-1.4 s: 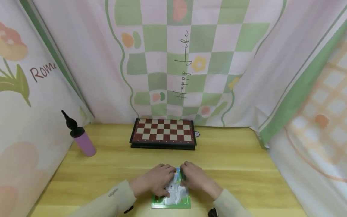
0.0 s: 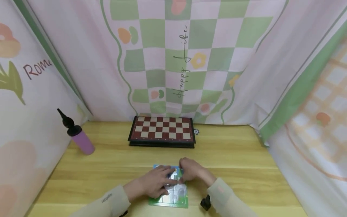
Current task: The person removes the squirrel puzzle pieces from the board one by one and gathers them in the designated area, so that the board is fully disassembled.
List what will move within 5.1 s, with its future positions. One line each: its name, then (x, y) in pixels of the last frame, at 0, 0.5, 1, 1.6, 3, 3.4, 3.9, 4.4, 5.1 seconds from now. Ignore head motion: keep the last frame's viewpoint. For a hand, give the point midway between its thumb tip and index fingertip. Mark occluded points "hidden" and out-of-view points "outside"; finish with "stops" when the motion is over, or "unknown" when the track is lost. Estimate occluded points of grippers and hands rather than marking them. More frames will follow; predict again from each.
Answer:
green and blue corner puzzle piece with flowers: (179, 172) (180, 172) (189, 167) (200, 171) hidden (200, 171) stops
right hand: (187, 176) (186, 174) (195, 166) (205, 169) (194, 166) (181, 171) (180, 171) (177, 173) (176, 174)

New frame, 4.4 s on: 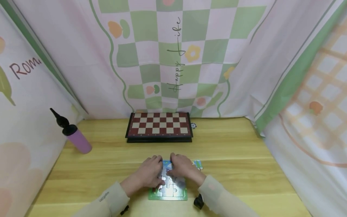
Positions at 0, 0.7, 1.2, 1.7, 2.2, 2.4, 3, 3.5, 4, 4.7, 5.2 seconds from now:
sky blue edge puzzle piece: (168, 166) (168, 165) (167, 164) (178, 156) (205, 159) (207, 161) (207, 162) stops
right hand: (176, 168) (175, 168) (175, 165) (187, 154) (212, 156) (215, 158) (214, 159) (214, 161) (198, 156) (169, 165) (170, 164)

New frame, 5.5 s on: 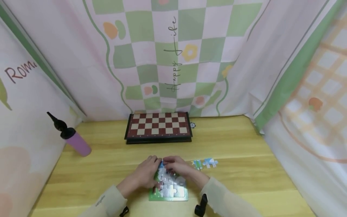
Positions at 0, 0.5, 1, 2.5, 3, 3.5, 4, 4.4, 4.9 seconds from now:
corner puzzle piece with green tree and sky: (162, 166) (161, 166) (162, 165) (225, 159) stops
left hand: (169, 172) (169, 172) (169, 172) (170, 170) (171, 175) (171, 175) (171, 174) (171, 181) (174, 185)
right hand: (171, 163) (167, 167) (167, 166) (234, 156) (215, 156) (184, 172) (180, 180) stops

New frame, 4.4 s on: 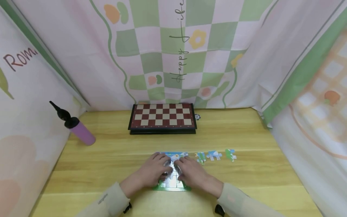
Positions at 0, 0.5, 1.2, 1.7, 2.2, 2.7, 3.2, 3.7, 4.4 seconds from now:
puzzle piece with white and gray squirrel tail: hidden hidden (177, 169) (178, 168) (180, 163) (212, 145) (246, 151) (246, 152) (244, 152)
left hand: (175, 173) (177, 178) (180, 181) (183, 182) stops
right hand: (183, 172) (183, 171) (183, 171) (184, 168) (187, 162) (219, 143) (253, 147) stops

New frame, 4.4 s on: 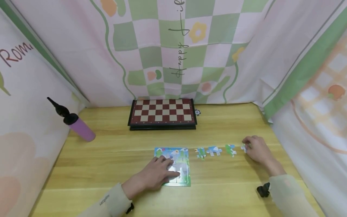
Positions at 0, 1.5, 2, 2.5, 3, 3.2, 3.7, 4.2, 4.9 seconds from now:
gray puzzle piece with squirrel face: hidden (169, 166) (169, 166) (169, 165) (170, 163) (176, 159) (196, 165) (203, 173) (205, 172)
left hand: (184, 177) (175, 167) stops
right hand: (252, 145) (174, 163) (173, 162) (173, 159) (175, 162) (180, 156) (198, 156) (205, 166) (197, 164)

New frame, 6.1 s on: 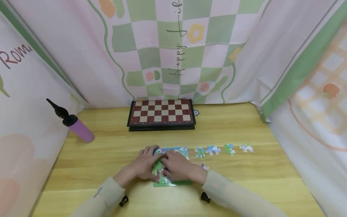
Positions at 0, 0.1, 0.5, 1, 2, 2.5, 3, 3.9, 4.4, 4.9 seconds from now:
green edge puzzle piece with white patch: (159, 166) (159, 166) (159, 165) (159, 165) (200, 152) (216, 166) stops
left hand: (171, 166) (171, 166) (170, 165) (170, 166) (170, 167) (170, 167) (170, 167) (172, 167) (174, 177) (173, 178)
right hand: (169, 167) (169, 168) (168, 164) (168, 166) (208, 150) (222, 164) (223, 168) (216, 158) (193, 164) (184, 170)

